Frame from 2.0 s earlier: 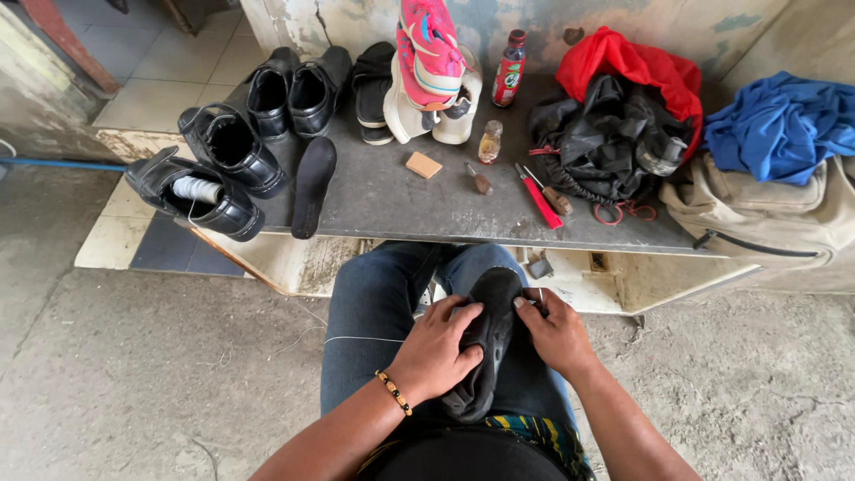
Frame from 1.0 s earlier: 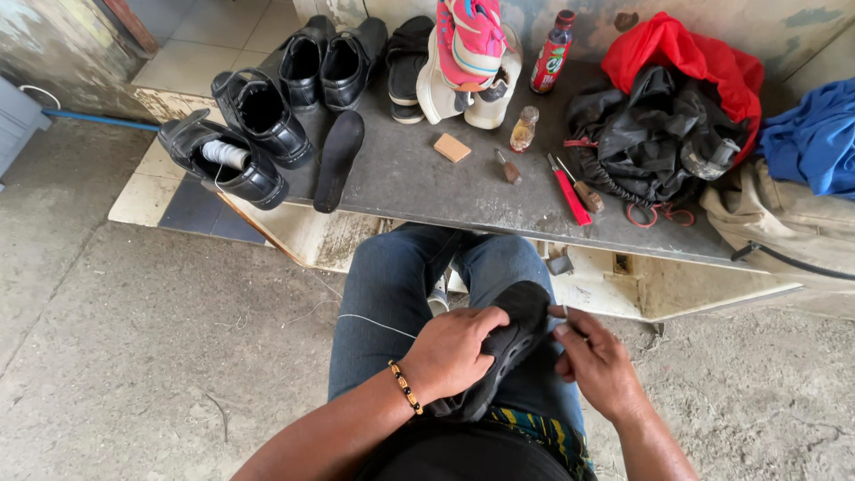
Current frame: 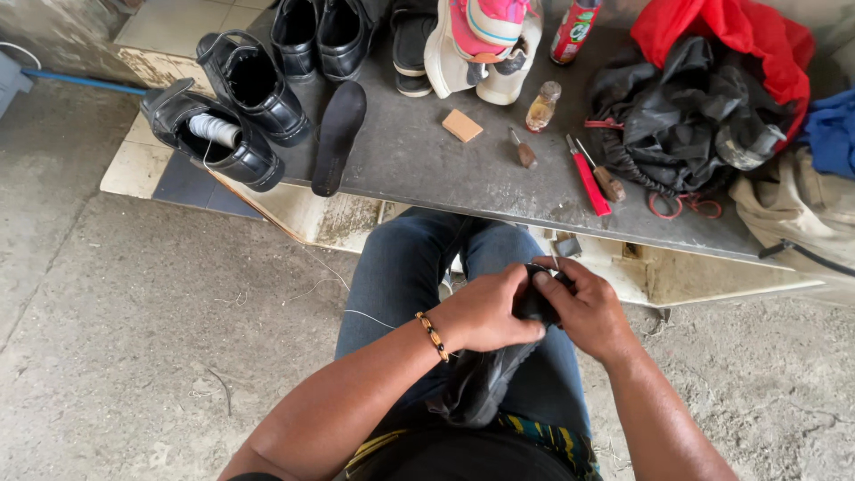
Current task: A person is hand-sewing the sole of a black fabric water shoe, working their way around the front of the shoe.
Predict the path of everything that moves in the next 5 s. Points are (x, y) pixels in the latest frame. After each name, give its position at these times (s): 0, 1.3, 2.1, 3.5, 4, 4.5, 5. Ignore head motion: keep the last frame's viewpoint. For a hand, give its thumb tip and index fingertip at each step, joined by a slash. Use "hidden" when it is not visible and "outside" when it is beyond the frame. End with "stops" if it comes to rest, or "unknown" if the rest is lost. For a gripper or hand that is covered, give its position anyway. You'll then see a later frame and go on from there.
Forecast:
black fabric water shoe: (497, 350) (501, 322) (501, 318) (498, 324) (497, 320) (498, 321) (503, 311)
red-handled sewing awl: (562, 278) (580, 319) (573, 317) (571, 314) (555, 316) (551, 308) (572, 310)
left hand: (544, 343)/(524, 307) (518, 308)/(495, 293) (524, 309)/(493, 297) (523, 317)/(489, 296) (527, 318)/(493, 299) (526, 321)/(497, 298) (479, 367)/(491, 300)
right hand: (543, 281)/(540, 267) (563, 321)/(549, 301) (551, 317)/(539, 295) (562, 312)/(541, 295) (553, 322)/(552, 321) (544, 305)/(553, 309) (556, 321)/(554, 306)

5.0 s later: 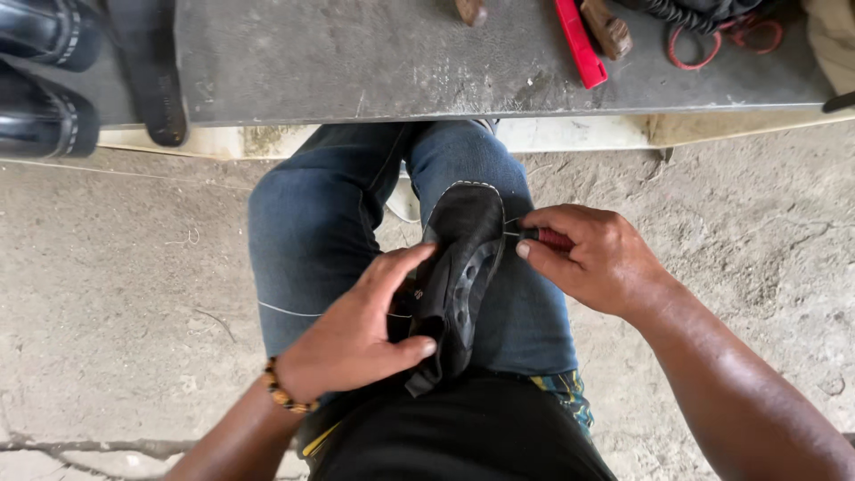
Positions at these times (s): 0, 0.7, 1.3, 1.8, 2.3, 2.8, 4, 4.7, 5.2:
black fabric water shoe: (454, 278) (454, 326) (448, 310) (452, 316) (452, 316) (452, 316) (452, 316) (420, 336) (429, 335)
red-handled sewing awl: (548, 238) (561, 391) (557, 387) (558, 370) (563, 385) (574, 385) (568, 374) outside outside
white sewing thread: (291, 311) (279, 326) (287, 312) (371, 313) (402, 431) (347, 322) (404, 360) (268, 364) (278, 345)
left hand: (432, 352)/(439, 257) (408, 311)/(437, 288) (406, 302)/(424, 279) (365, 361)/(364, 338) outside (284, 394)/(286, 385) (405, 419)/(411, 347) (406, 367)/(387, 315) (450, 366)/(420, 298)
right hand: (527, 258)/(525, 234) (537, 314)/(540, 289) (539, 304)/(539, 283) (539, 304)/(541, 285) (537, 309)/(539, 286) (539, 312)/(545, 295) (536, 309)/(539, 285) (404, 347)/(407, 303) (436, 356)/(416, 332)

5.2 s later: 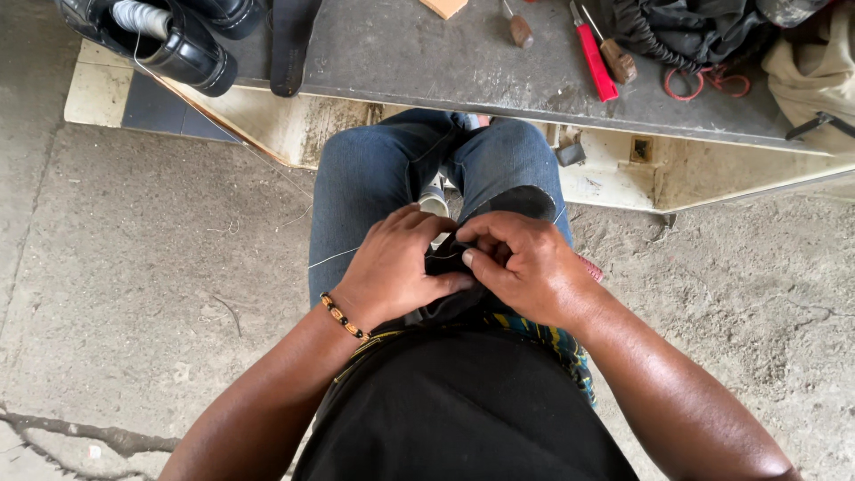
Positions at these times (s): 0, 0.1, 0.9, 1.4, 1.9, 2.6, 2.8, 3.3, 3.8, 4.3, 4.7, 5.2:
black fabric water shoe: (468, 254) (468, 252) (467, 257) (482, 248) (487, 246) (490, 247) (488, 246) (489, 249) (487, 247) (481, 245) stops
red-handled sewing awl: (585, 267) (585, 267) (585, 267) (585, 267) (585, 267) (581, 235) (577, 231) (578, 234) (572, 233) (572, 234) (572, 234) (592, 238)
white sewing thread: (334, 257) (333, 258) (415, 297) (327, 300) (283, 183) (296, 182) (298, 181) (297, 185) (298, 184) (301, 189) (351, 289) (352, 287)
left hand: (479, 291)/(458, 241) (455, 279)/(452, 239) (356, 349)/(367, 333) (460, 280)/(466, 296) (481, 299)/(471, 303) (486, 307)/(470, 303) (485, 309)/(466, 303) (484, 316)/(464, 310) (483, 316)/(470, 309) (469, 315)/(458, 312) (451, 297)/(459, 296) (450, 295)/(458, 294)
right hand: (474, 260)/(461, 238) (478, 263)/(468, 243) (480, 260)/(476, 244) (469, 259)/(460, 240) (519, 265)/(508, 238) (546, 246)/(554, 244) (542, 248)/(553, 244) (544, 250)/(554, 244) (542, 250)/(556, 246) (537, 253)/(550, 241) (534, 248)/(555, 251) (532, 249)/(566, 247)

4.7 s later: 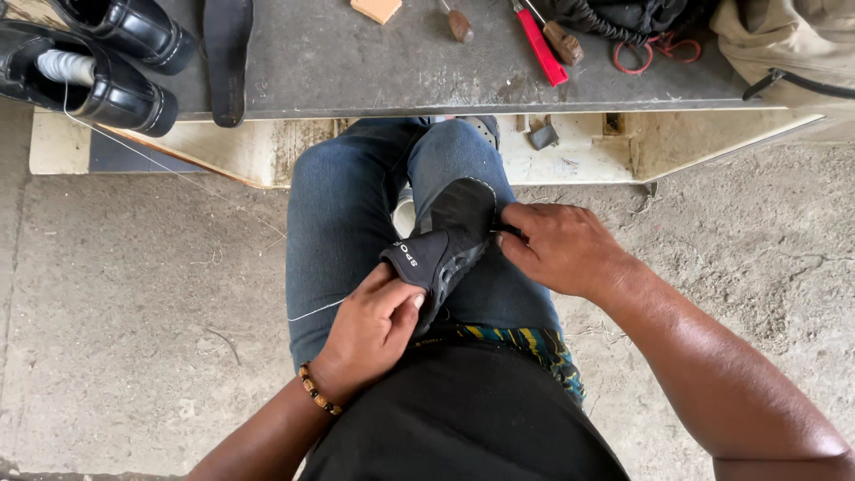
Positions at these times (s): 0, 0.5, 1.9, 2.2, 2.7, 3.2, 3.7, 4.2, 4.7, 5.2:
red-handled sewing awl: (514, 231) (538, 233) (537, 231) (538, 242) (566, 235) (573, 242) (772, 266) (617, 257) (539, 230) (534, 232)
white sewing thread: (315, 311) (315, 309) (361, 271) (343, 278) (377, 280) (383, 282) (390, 283) (385, 275) (367, 272) (348, 269)
left hand: (420, 304)/(428, 302) (418, 302)/(426, 300) (337, 302)/(353, 277) (245, 284)/(252, 271) (378, 303)/(377, 269) (371, 308)/(372, 303) (385, 306)/(377, 297) (426, 311)/(389, 279) (383, 296)/(365, 281) (318, 280)/(296, 309)
right hand: (498, 242)/(520, 241) (495, 243)/(530, 236) (466, 250)/(517, 240) (487, 251)/(515, 236) (527, 244)/(520, 227) (534, 247)/(527, 234) (789, 251)/(798, 216) (572, 226)/(573, 261) (470, 250)/(519, 240) (479, 247)/(517, 248)

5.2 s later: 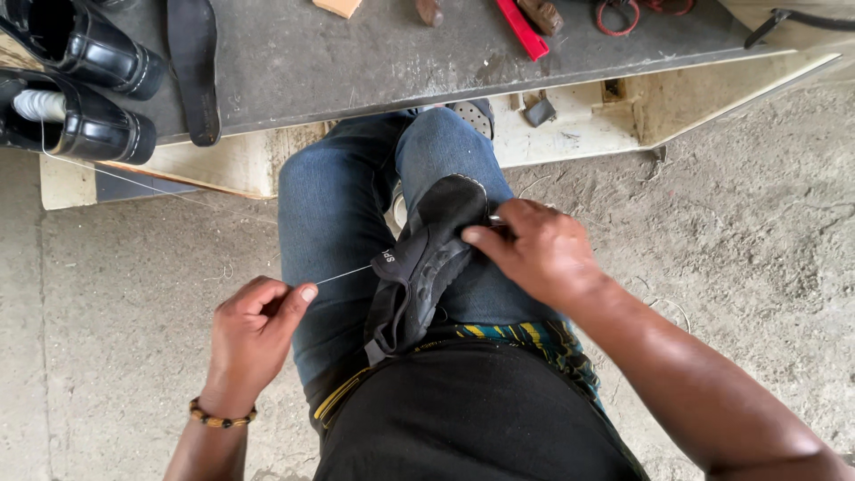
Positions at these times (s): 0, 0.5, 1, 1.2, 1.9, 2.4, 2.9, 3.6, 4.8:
black fabric water shoe: (425, 263) (426, 261) (448, 249) (436, 255) (440, 227) (444, 224) (443, 228) (441, 230) (441, 212)
red-handled sewing awl: (505, 228) (577, 240) (480, 150) (479, 170) (524, 212) (527, 194) (522, 185) (511, 192) (519, 186)
white sewing thread: (342, 275) (299, 249) (298, 234) stops
left hand: (310, 291)/(291, 321) (389, 274)/(409, 218) (409, 260)/(421, 222) (406, 268)/(425, 212) (469, 210)/(440, 195) (467, 203)/(440, 194) (459, 208)/(432, 202) (465, 218)/(434, 202) (421, 282)/(422, 209)
right hand: (470, 240)/(511, 237) (551, 243)/(554, 227) (460, 164)/(454, 136) (452, 180)/(443, 154) (527, 219)/(509, 208) (504, 204)/(486, 186) (502, 196)/(478, 183) (494, 196)/(499, 205) (505, 208)/(507, 197)

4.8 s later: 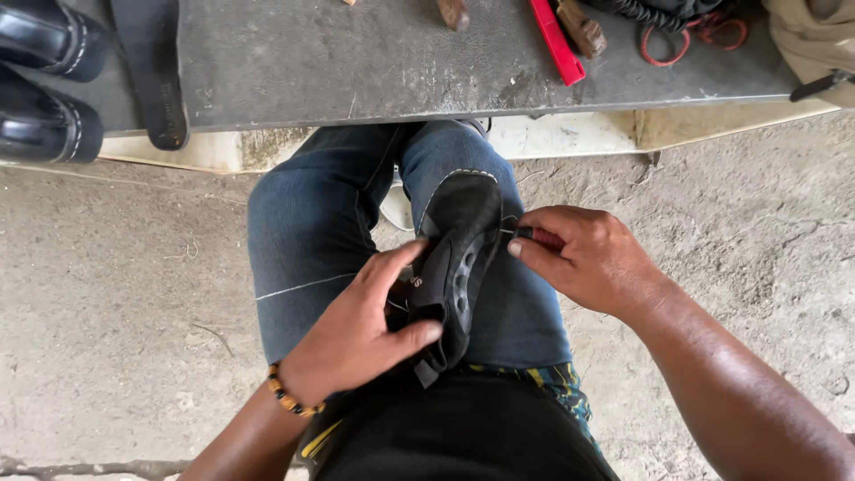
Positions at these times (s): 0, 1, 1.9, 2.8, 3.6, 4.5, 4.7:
black fabric water shoe: (454, 267) (449, 298) (452, 312) (467, 308) (467, 281) (451, 286) (451, 283)
red-handled sewing awl: (537, 237) hidden (585, 339) (585, 339) (562, 278) (526, 256) (522, 254)
white sewing thread: (302, 285) (291, 307) (366, 327) (282, 403) (288, 392) (296, 368) (297, 371)
left hand: (427, 340)/(431, 256) (441, 331)/(439, 261) (330, 373)/(339, 360) (490, 375)/(488, 336) (461, 348)/(437, 358) (408, 350)/(426, 339) (421, 355)/(436, 343)
right hand: (519, 257)/(520, 240) (442, 327)/(441, 280) (472, 325)/(460, 299) (454, 353)/(427, 328) (529, 281)/(533, 270) (517, 267)/(533, 256) (513, 261)/(532, 253)

